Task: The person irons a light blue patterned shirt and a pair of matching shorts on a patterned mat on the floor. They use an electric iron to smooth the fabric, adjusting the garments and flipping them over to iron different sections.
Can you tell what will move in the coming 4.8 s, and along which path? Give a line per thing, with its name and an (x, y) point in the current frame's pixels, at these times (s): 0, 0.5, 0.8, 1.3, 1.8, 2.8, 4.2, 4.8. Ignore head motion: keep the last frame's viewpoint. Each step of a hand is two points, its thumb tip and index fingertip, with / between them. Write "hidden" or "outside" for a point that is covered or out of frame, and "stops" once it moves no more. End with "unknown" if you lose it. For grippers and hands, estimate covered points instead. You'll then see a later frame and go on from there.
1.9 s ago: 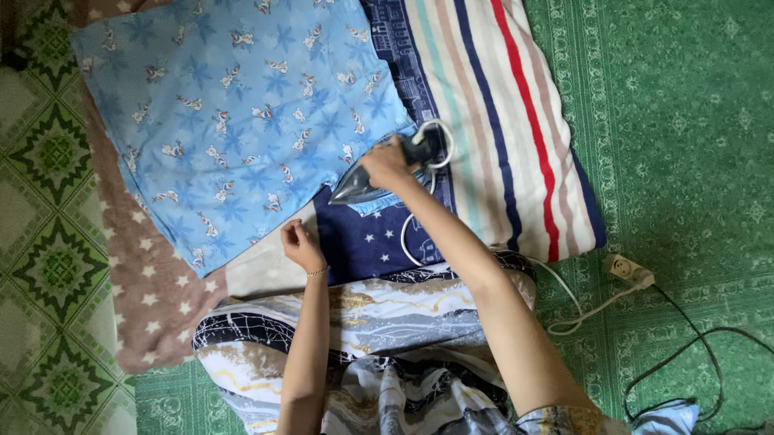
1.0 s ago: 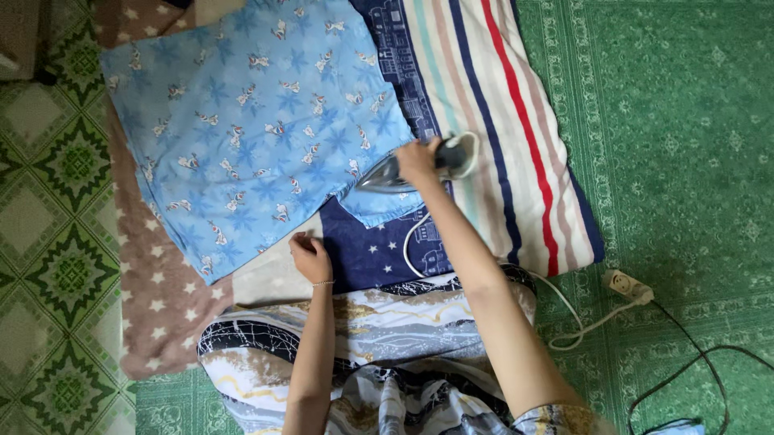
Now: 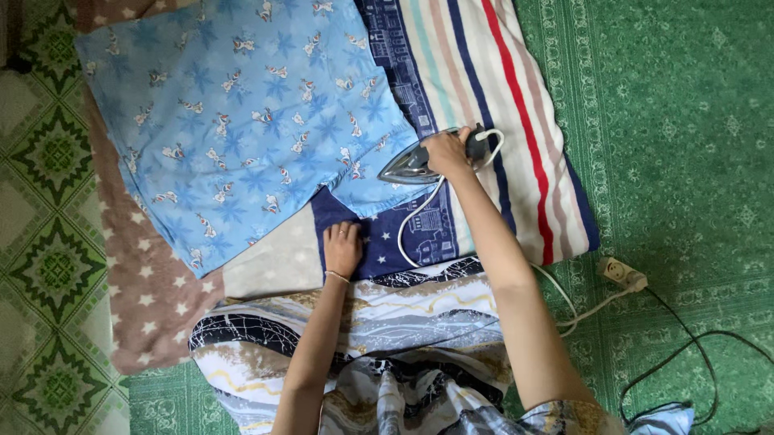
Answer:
grey electric iron: (433, 157) (406, 170) (428, 162) (428, 161) (389, 184) (392, 190) (420, 173) (442, 182)
left hand: (359, 237)/(358, 225) (323, 210)/(310, 208) (328, 219)/(318, 216) (356, 219)/(351, 220) (323, 219)/(322, 225) (329, 213)/(322, 212) (369, 210)/(333, 181) (370, 209)/(331, 180)
right hand: (438, 158)/(423, 151) (409, 170)/(395, 167) (431, 162)/(416, 160) (433, 164)/(419, 158) (388, 193)/(376, 181) (393, 189)/(383, 181) (424, 156)/(424, 156) (441, 170)/(442, 168)

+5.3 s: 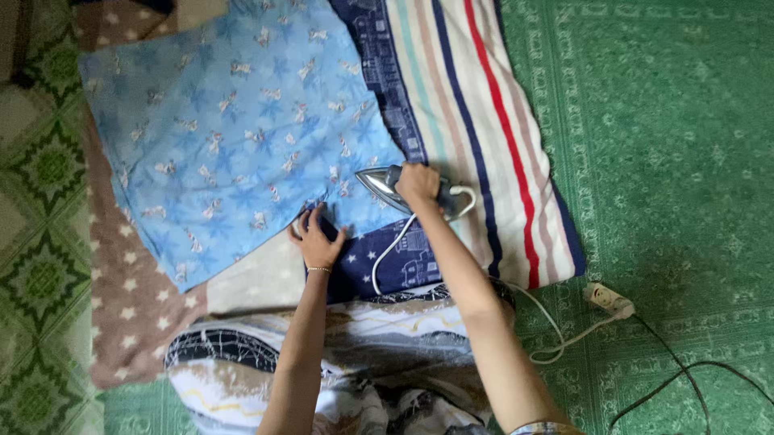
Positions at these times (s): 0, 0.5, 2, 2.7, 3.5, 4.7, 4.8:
grey electric iron: (406, 191) (355, 204) (416, 157) (375, 207) (472, 150) (518, 174) (518, 174)
left hand: (346, 228)/(318, 207) (294, 225)/(282, 221) (288, 233)/(278, 229) (275, 236)/(275, 235) (291, 227)/(285, 225) (395, 175)/(399, 173) (397, 189)/(402, 182)
right hand: (404, 182)/(405, 176) (349, 202)/(344, 197) (417, 152)/(409, 145) (374, 190)/(364, 180) (486, 148)/(490, 136) (460, 195)/(481, 192) (404, 211)/(429, 190)

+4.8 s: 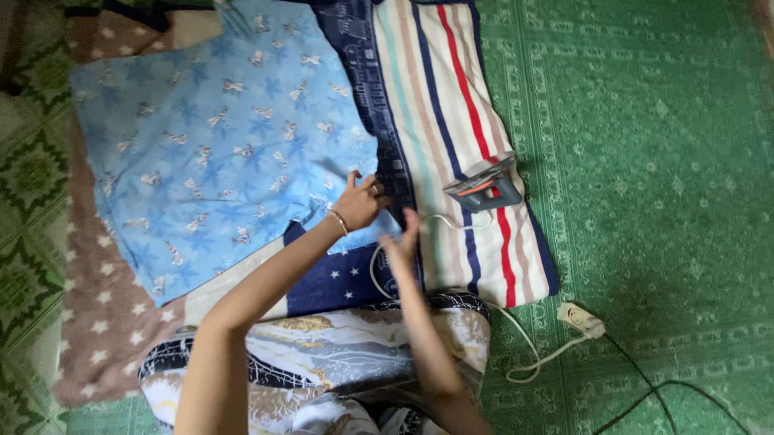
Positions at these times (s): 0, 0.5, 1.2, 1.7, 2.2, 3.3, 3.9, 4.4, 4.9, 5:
light blue patterned shirt: (227, 150) (230, 180) (235, 175) (205, 212) (183, 272) (208, 233) (109, 266) (199, 234) (198, 217) (196, 214)
left hand: (377, 212)/(383, 206) (374, 224)/(364, 217) (348, 152)/(342, 154) (122, 199)/(93, 196) (158, 311)/(132, 320) outside outside (113, 337)/(125, 330) (89, 336)/(98, 324) (81, 325)/(97, 310)
right hand: (385, 235)/(409, 215) (342, 282)/(350, 275) (389, 261)/(390, 261) (387, 264)/(389, 254) (354, 308)/(348, 299) (437, 96)/(443, 100) (433, 235)/(427, 231) (380, 243)/(386, 252) (400, 224)/(397, 219) (392, 222)/(386, 219)

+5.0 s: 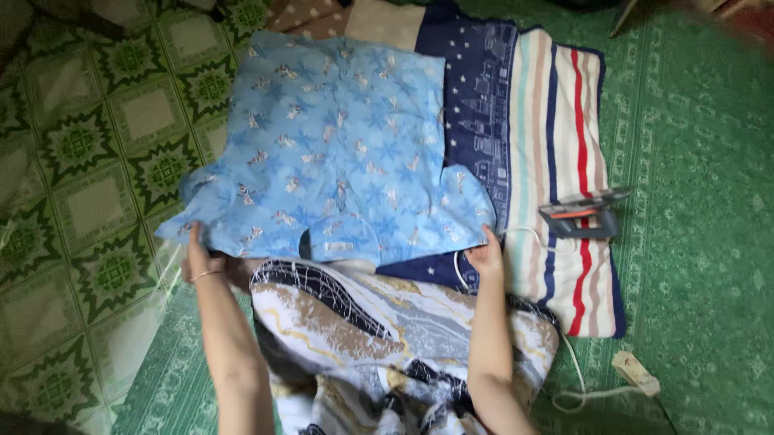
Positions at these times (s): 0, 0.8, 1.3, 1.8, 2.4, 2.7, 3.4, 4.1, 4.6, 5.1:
grey electric iron: (582, 214) (582, 214) (582, 214) (582, 214) (582, 214) (582, 214) (576, 197) (450, 174) (377, 178) (379, 185)
light blue patterned shirt: (339, 155) (341, 121) (338, 141) (347, 141) (346, 137) (334, 142) stops
left hand: (204, 218)/(214, 212) (123, 125)/(94, 114) (206, 212)/(158, 193) (256, 215)/(238, 192) (395, 234)/(407, 220) (402, 243)/(405, 225) (429, 245)/(436, 233) (327, 209)/(325, 198) (319, 217)/(312, 217) (340, 188)/(328, 188)
right hand: (483, 221)/(476, 217) (561, 153)/(547, 140) (490, 193)/(480, 191) (498, 208)/(495, 206) (507, 204)/(510, 206) (511, 218)/(524, 219) (571, 208)/(597, 218) (466, 178)/(472, 173) (375, 176)/(386, 172) (379, 183)/(389, 175)

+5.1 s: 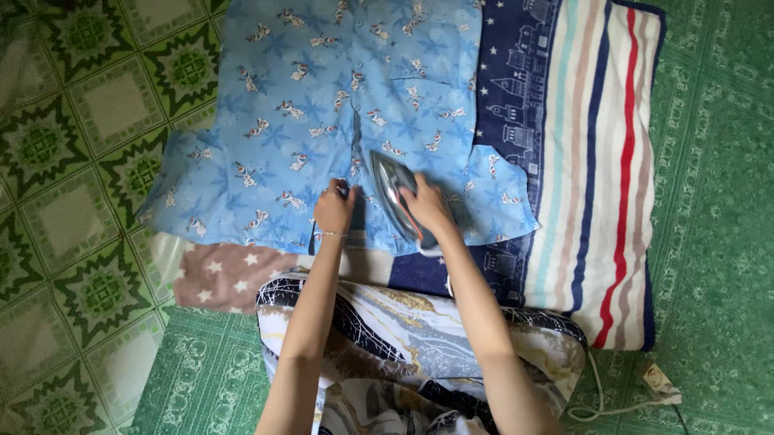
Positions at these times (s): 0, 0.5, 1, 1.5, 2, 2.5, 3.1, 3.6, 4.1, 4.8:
grey electric iron: (404, 201) (385, 177) (412, 232) (368, 223) (371, 224) (347, 229) (403, 189) (389, 221) (433, 227) (374, 223)
left hand: (354, 189)/(341, 187) (347, 200)/(339, 200) (322, 215)/(313, 216) (271, 236)/(265, 248) (257, 233)/(233, 229) (235, 235)/(179, 235) (238, 234)/(185, 220) (229, 230)/(173, 223) (226, 230)/(169, 222) (276, 227)/(252, 205)
right hand: (402, 189)/(415, 174) (388, 168)/(402, 158) (413, 226)/(431, 217) (361, 223)/(374, 202) (363, 225)/(379, 206) (330, 231)/(342, 206) (412, 184)/(426, 183) (377, 218)/(391, 202) (424, 224)/(442, 204) (360, 225)/(370, 204)

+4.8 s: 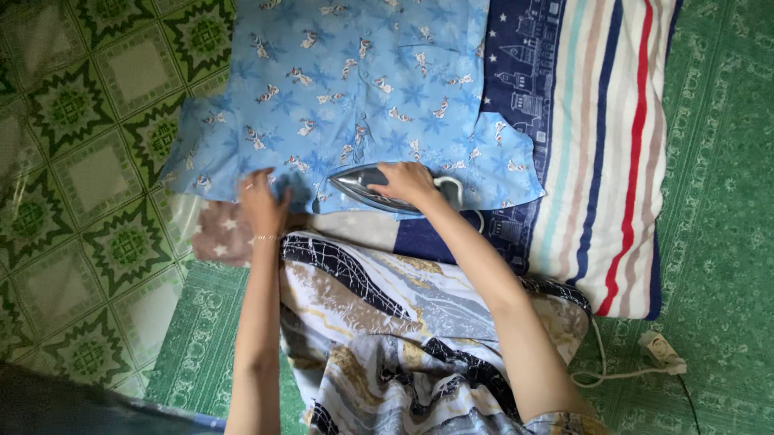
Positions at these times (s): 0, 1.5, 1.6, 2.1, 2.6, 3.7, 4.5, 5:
grey electric iron: (385, 188) (423, 160) (434, 164) (514, 172) (619, 185) (620, 193) (626, 201) (626, 201)
light blue patterned shirt: (357, 99) (357, 99) (357, 99) (357, 99) (357, 99) (357, 99) (375, 85) (371, 83)
left hand: (290, 192)/(268, 170) (348, 169)/(327, 146) (350, 169)/(328, 145) (379, 179)/(360, 152) (473, 203)/(462, 170) (466, 197)/(471, 186) (482, 199)/(484, 193) (347, 185)/(307, 187)
right hand: (370, 190)/(381, 171) (418, 145)/(438, 139) (428, 153)/(450, 147) (529, 172)/(538, 161) (608, 204)/(639, 203) (603, 204)/(610, 206) (507, 190)/(524, 202) (507, 162)/(496, 148)

